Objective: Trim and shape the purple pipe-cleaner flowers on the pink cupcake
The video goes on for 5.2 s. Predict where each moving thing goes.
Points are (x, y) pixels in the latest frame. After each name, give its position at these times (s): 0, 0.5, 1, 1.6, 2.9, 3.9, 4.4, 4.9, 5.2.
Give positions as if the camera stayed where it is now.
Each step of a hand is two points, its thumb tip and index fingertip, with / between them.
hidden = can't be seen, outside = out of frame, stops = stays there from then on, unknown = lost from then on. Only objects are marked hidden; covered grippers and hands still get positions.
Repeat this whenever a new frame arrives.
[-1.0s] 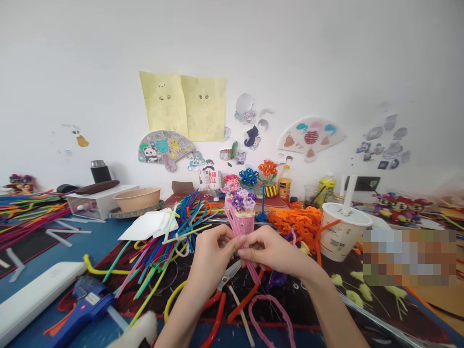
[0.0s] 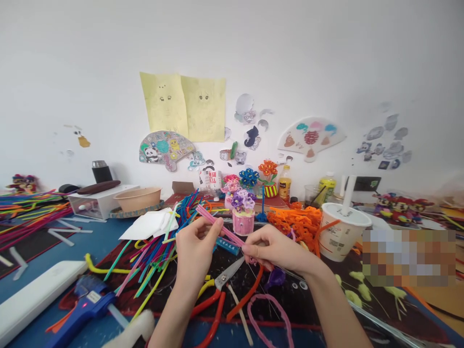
short pink pipe-cleaner bundle: (228, 233) (239, 241) (246, 240) (247, 242) (238, 235) stops
left hand: (225, 220)/(223, 233) (230, 231)/(234, 229) (231, 237)/(239, 222) (229, 236)/(240, 224) (224, 224)/(230, 226) (227, 224)/(221, 244) (226, 225)/(223, 245) (232, 226)/(231, 239) (231, 226)/(231, 236)
right hand: (239, 252)/(248, 267) (242, 247)/(248, 264) (245, 235)/(246, 260) (247, 231)/(248, 262) (240, 245)/(247, 262) (240, 248)/(252, 263) (241, 248)/(252, 263) (238, 246)/(247, 260) (239, 244)/(248, 260)

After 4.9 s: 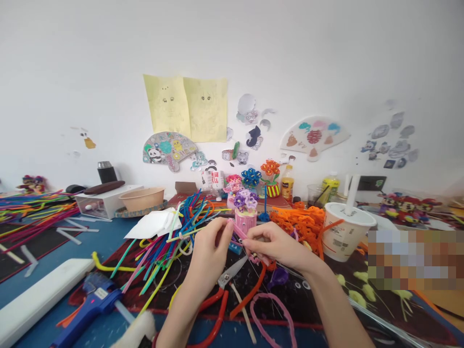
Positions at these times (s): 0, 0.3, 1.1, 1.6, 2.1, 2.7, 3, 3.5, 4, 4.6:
left hand: (235, 225)/(233, 238) (234, 225)/(234, 235) (237, 228)/(234, 244) (241, 232)/(239, 247) (239, 228)/(237, 241) (236, 227)/(237, 235) (236, 227)/(236, 238) (234, 225)/(231, 244) (232, 227)/(229, 247) (229, 227)/(227, 249)
right hand: (241, 244)/(250, 258) (242, 243)/(251, 259) (243, 244)/(252, 261) (242, 245)/(252, 261) (242, 250)/(251, 266) (243, 252)/(252, 268) (242, 253)/(253, 269) (242, 246)/(251, 262) (241, 251)/(250, 267) (240, 251)/(250, 266)

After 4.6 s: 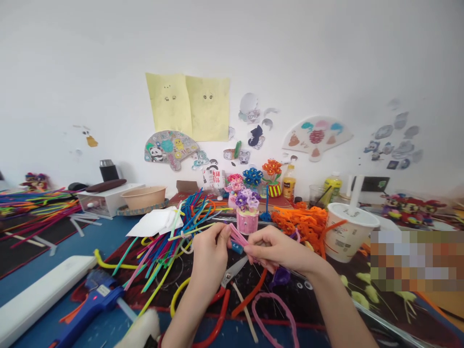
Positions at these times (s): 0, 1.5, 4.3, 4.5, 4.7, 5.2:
short pink pipe-cleaner bundle: (241, 239) (258, 214) (239, 273) stops
long pink pipe cleaner: hidden (142, 235) (255, 213) (245, 235) (243, 235) (283, 248)
left hand: (231, 226)/(229, 248) (123, 239)/(119, 241) unknown
right hand: (242, 250)/(252, 265) (251, 227)/(256, 236) (252, 217)/(251, 224) (255, 215)/(257, 227) (247, 234)/(252, 257) (268, 250)/(257, 228)

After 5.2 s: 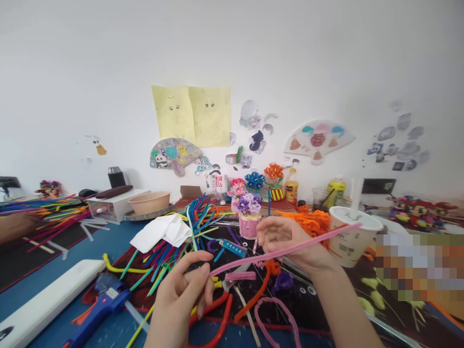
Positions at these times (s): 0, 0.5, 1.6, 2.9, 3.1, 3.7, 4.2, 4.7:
long pink pipe cleaner: (283, 251) (257, 249) (247, 213) (279, 244) (277, 242) (270, 246) (254, 244) (263, 230)
left hand: (213, 262)/(211, 259) (177, 252)/(171, 249) (249, 215)/(259, 222) (281, 249)/(269, 283) (276, 245)/(275, 260) (279, 242)/(276, 251) (241, 222)/(244, 222) (257, 235)/(261, 234)
right hand: (268, 253)/(258, 232) (261, 265)/(248, 238) (265, 214)/(257, 218) (282, 204)/(274, 213) (282, 202)/(277, 213) (263, 208)/(256, 213) (266, 214)/(262, 217) (268, 211)/(261, 218)

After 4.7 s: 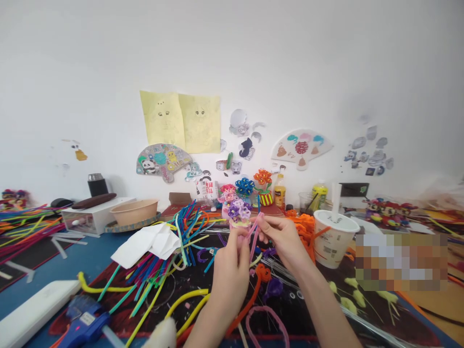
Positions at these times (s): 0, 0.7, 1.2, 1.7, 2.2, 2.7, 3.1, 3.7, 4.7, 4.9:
long pink pipe cleaner: (253, 238) (251, 240) (251, 237) (251, 237) (252, 237) (255, 237) (256, 236) (259, 233) (261, 231) (262, 231)
left hand: (247, 242)/(251, 242) (250, 239)/(257, 262) (251, 241)/(254, 262) (250, 242)/(254, 263) (252, 236)/(257, 254) (255, 238)/(260, 258) (256, 239)/(253, 262) (256, 242)/(247, 261) (252, 239)/(250, 260) (255, 242)/(250, 262)
right hand: (257, 218)/(251, 225) (251, 225)/(248, 234) (250, 225)/(251, 238) (250, 227)/(249, 238) (252, 226)/(252, 238) (256, 223)/(253, 231) (257, 221)/(256, 226) (265, 215)/(262, 219) (272, 212)/(270, 215) (273, 212)/(271, 215)

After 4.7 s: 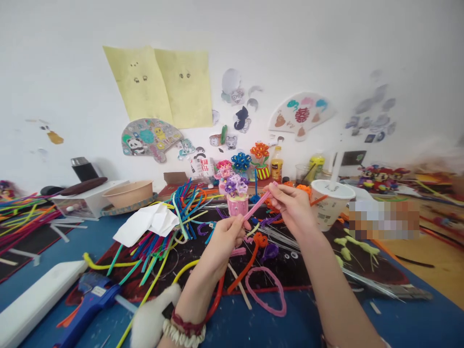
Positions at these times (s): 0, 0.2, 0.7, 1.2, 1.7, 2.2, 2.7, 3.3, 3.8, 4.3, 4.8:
long pink pipe cleaner: (257, 205) (259, 204) (260, 205) (260, 206) (259, 204) (259, 206) (259, 206) (261, 207) (249, 202) (258, 204) (261, 196)
scissors with red and yellow handles: (215, 266) (215, 266) (215, 266) (215, 266) (215, 266) (215, 266) (215, 266) (215, 266) (215, 264) (205, 264) (218, 249)
left hand: (249, 213)/(247, 232) (252, 216)/(247, 233) (252, 219)/(251, 232) (252, 221)/(252, 230) (250, 222)/(249, 213) (243, 225)/(245, 231) (237, 227)/(239, 230) (237, 228)/(241, 232) (197, 284)/(203, 275) (171, 293)/(185, 276) unknown
right hand: (269, 185)/(266, 189) (270, 185)/(268, 189) (271, 185)/(268, 188) (273, 184)/(270, 188) (274, 184)/(274, 187) (275, 184)/(275, 187) (275, 184)/(275, 188) (277, 183)/(276, 188) (263, 176)/(262, 180) (274, 180)/(274, 188) (280, 176)/(278, 182)

